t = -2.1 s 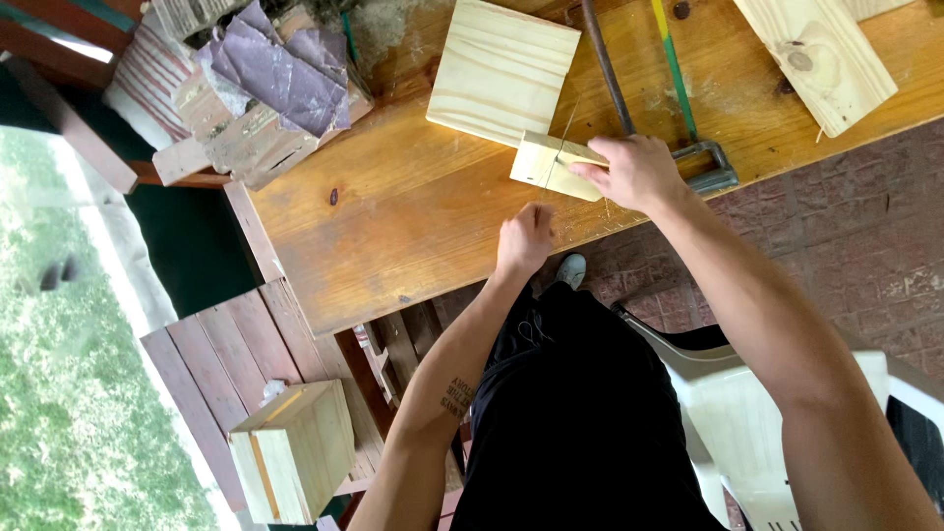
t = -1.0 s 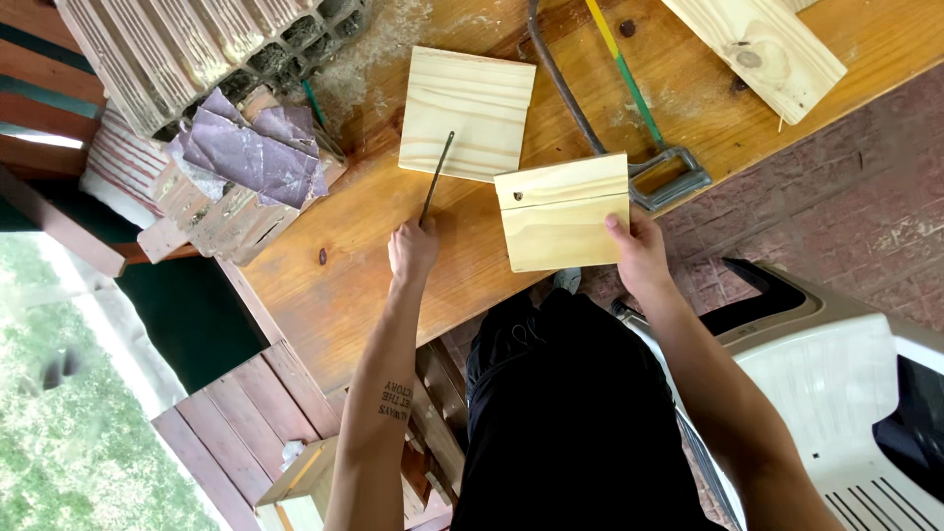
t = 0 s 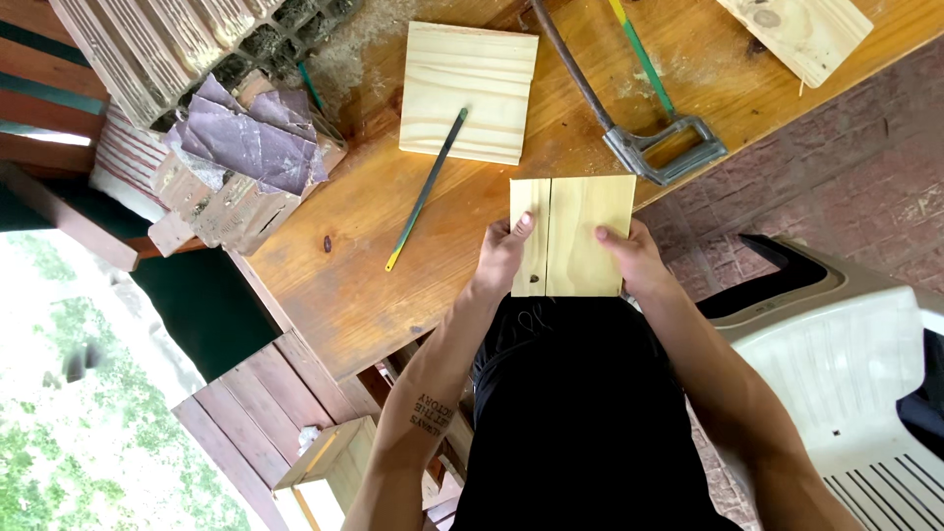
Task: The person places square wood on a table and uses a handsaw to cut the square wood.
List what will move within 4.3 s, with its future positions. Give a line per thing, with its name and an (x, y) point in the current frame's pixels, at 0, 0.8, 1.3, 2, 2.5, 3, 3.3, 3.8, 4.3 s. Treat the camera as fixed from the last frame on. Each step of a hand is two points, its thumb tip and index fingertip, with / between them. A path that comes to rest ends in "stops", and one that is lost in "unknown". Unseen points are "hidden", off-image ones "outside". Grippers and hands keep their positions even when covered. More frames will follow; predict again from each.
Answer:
small square wooden board with a groove and dark knot: (569, 236) (562, 214) (558, 210) (636, 167) (636, 167) (628, 181) stops
metal-framed hacksaw: (578, 77) (578, 77) (584, 84) (757, 101) (648, 166) (627, 180) (634, 179) (641, 183) (649, 186)
left hand: (528, 213)/(522, 240) (519, 199)/(524, 213) (515, 200)/(518, 215) (608, 162)/(566, 167) (625, 227)/(591, 162) stops
right hand: (586, 228)/(595, 228) (658, 182)/(664, 155) (634, 190)/(653, 182) (747, 263)/(740, 288) (667, 313)/(671, 323) (632, 310)/(633, 324) (637, 314)/(634, 322) (649, 310)/(645, 323) (648, 313)/(644, 326)

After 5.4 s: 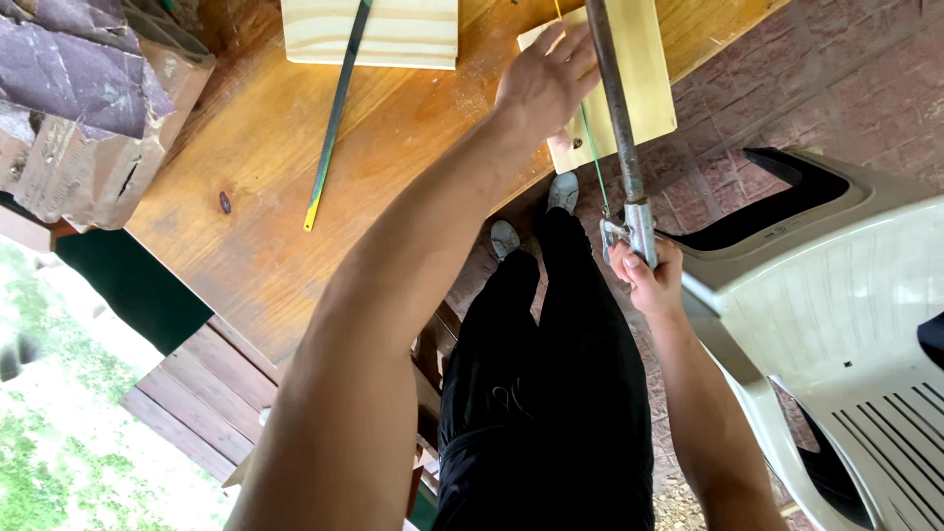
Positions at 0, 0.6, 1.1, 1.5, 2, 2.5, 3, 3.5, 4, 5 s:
small square wooden board with a groove and dark knot: (602, 81) (604, 86) (601, 87) (589, 59) (597, 47) (600, 42) (602, 55) (597, 42) (604, 43) (599, 50)
metal-framed hacksaw: (614, 89) (602, 107) (607, 88) (601, 94) (602, 79) (609, 85) (619, 97) (607, 14) (631, 62) (615, 98)
left hand: (549, 124)/(602, 66) (561, 155)/(621, 68) (553, 131)/(619, 67) (554, 131)/(617, 32) (552, 126)/(618, 36) (549, 111)/(614, 37) (564, 123)/(623, 30) (565, 121)/(610, 35) (566, 122)/(610, 39) (559, 120)/(606, 43)
right hand: (626, 255)/(633, 276) (626, 273)/(627, 287) (618, 254)/(620, 272) (624, 260)/(629, 278) (620, 247)/(617, 264) (627, 254)/(620, 264) (635, 255)/(626, 260) (627, 199)/(629, 214) (639, 235)/(640, 249) (660, 258)/(631, 256)

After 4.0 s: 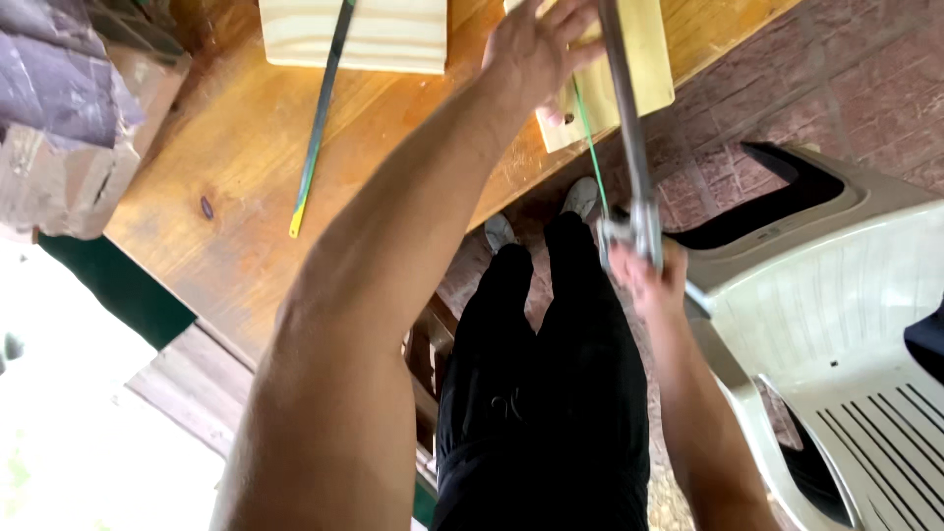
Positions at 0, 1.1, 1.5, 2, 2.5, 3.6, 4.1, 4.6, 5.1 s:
small square wooden board with a groove and dark knot: (594, 59) (588, 65) (590, 55) (584, 43) (584, 27) (589, 41) (591, 42) (597, 71) (599, 68)
metal-framed hacksaw: (621, 81) (606, 109) (602, 102) (589, 31) (614, 74) (615, 90) (605, 42) (608, 106) (615, 108)
left hand: (555, 138)/(600, 53) (548, 135)/(597, 57) (542, 124)/(607, 38) (550, 116)/(603, 25) (549, 112)/(601, 20) (550, 118)/(595, 33) (546, 114)/(596, 43) (552, 147)/(618, 64) (557, 144)/(607, 64)
right hand: (626, 257)/(628, 269) (648, 272)/(620, 269) (627, 281)/(626, 293) (619, 210)/(615, 227) (626, 240)/(640, 259) (626, 253)/(628, 260) (620, 228)/(615, 230) (620, 274)/(620, 284) (629, 275)/(634, 289)

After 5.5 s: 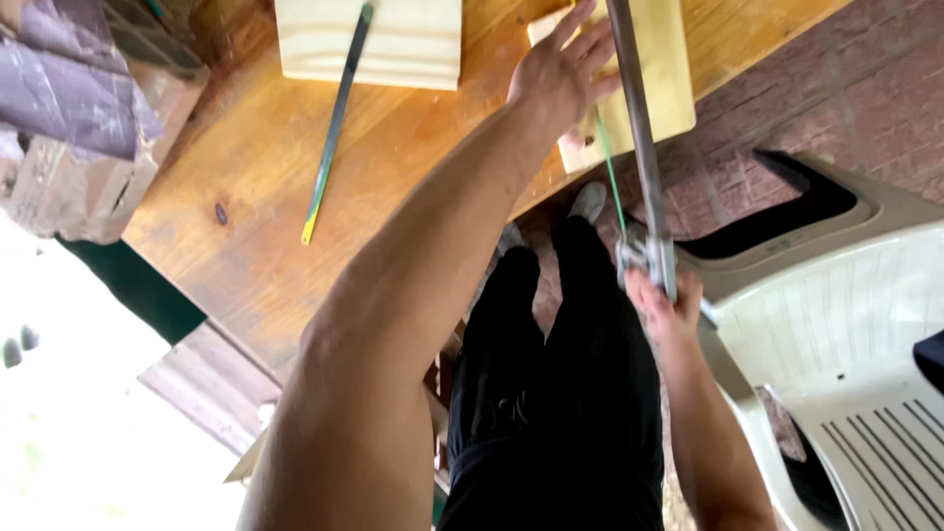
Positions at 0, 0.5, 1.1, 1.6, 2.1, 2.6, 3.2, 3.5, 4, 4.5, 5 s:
small square wooden board with a groove and dark knot: (617, 78) (610, 69) (622, 71) (622, 65) (622, 61) (615, 61) (619, 60) (616, 56) (616, 48) (619, 60) (623, 55)
metal-framed hacksaw: (637, 109) (624, 87) (642, 81) (630, 51) (645, 49) (626, 61) (617, 51) (627, 24) outside (620, 42) (612, 11)
left hand: (574, 153)/(631, 68) (571, 149)/(625, 64) (577, 151)/(632, 60) (575, 135)/(635, 43) (577, 139)/(628, 52) (574, 87)/(562, 50) (549, 41)/(516, 12) (553, 43)/(518, 12) (576, 46)/outside stops
right hand: (645, 280)/(645, 294) (637, 268)/(655, 267) (646, 264)/(652, 284) (637, 222)/(637, 243) (640, 227)/(643, 244) (630, 234)/(622, 239) (627, 224)/(662, 198) (631, 160)/(645, 157) (646, 55)/(618, 143) (638, 115)/(620, 185) (630, 66)/(623, 139)

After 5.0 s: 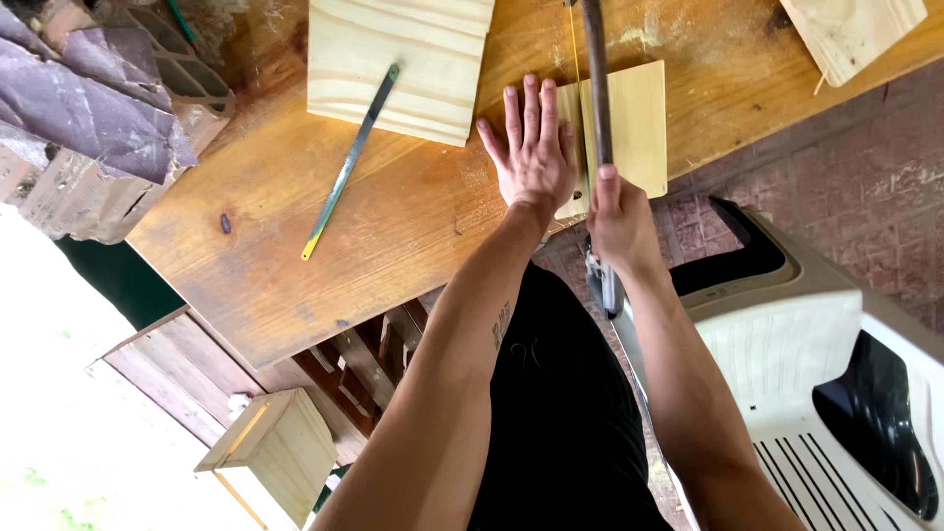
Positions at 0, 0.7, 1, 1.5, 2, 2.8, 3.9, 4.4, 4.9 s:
metal-framed hacksaw: (602, 121) (609, 160) (605, 122) (617, 169) (611, 108) (616, 145) (606, 131) (617, 178) (623, 153)
right hand: (610, 169)/(597, 220) (613, 226)/(602, 267) (613, 168)/(602, 216) (620, 234)/(610, 274) (620, 143)/(602, 195) (625, 195)/(607, 244) (616, 161)/(602, 209) (617, 233)/(607, 275) (622, 203)/(612, 229)

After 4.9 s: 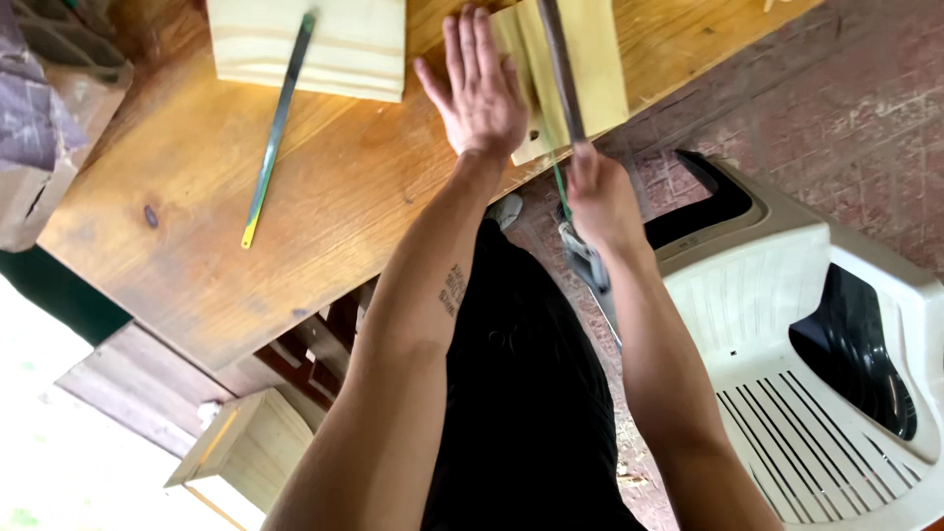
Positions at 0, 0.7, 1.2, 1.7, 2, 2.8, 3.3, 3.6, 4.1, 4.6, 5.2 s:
metal-framed hacksaw: (569, 91) (541, 19) (567, 105) (536, 53) (557, 83) (582, 123) (545, 29) (574, 97) (557, 23) (583, 84) (577, 109)
right hand: (574, 147)/(569, 179) (548, 65)/(538, 125) (580, 143)/(569, 204) (546, 79)/(546, 145) (569, 114)/(568, 183) (594, 168)/(578, 220) (557, 40)/(553, 118) (585, 154)/(579, 214) (565, 26)/(556, 101) (600, 133)/(585, 193) (586, 177)/(573, 227)

